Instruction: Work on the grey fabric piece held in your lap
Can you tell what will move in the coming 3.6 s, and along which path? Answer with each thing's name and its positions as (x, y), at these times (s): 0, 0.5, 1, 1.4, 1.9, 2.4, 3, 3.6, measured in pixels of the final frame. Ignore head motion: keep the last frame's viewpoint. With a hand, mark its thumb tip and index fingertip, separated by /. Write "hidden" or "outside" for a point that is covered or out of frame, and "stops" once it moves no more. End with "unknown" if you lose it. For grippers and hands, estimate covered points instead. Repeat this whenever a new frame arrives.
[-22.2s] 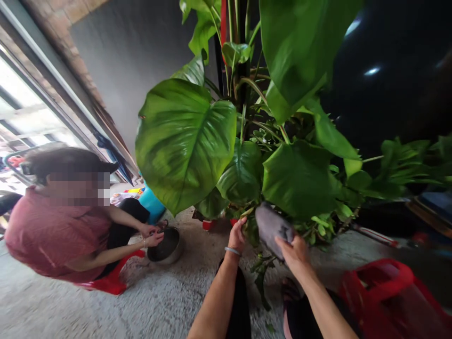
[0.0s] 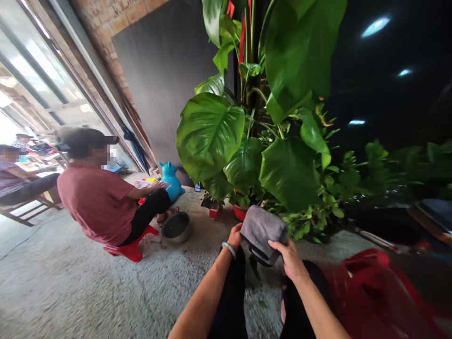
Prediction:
grey cloth: (264, 234) (264, 256) (275, 260) (280, 287) (271, 261) (275, 256) (260, 238) (259, 228)
right hand: (268, 240)/(269, 237) (276, 259)/(272, 255) (307, 270)/(294, 259) (307, 271)/(299, 256) (308, 244)/(295, 225) (289, 263)/(272, 235) (257, 247)/(250, 237) (266, 224)/(268, 218)

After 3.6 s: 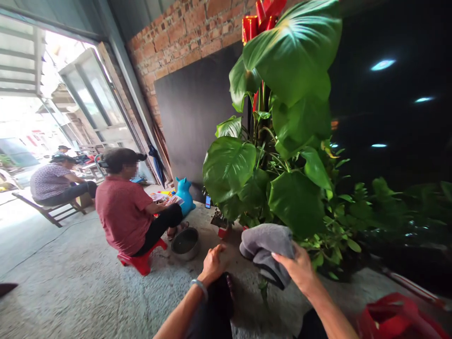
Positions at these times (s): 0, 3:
grey cloth: (268, 250) (319, 216)
left hand: (230, 262)/(229, 249) (239, 278)/(238, 268)
right hand: (275, 247)/(276, 242) (323, 220)/(330, 218)

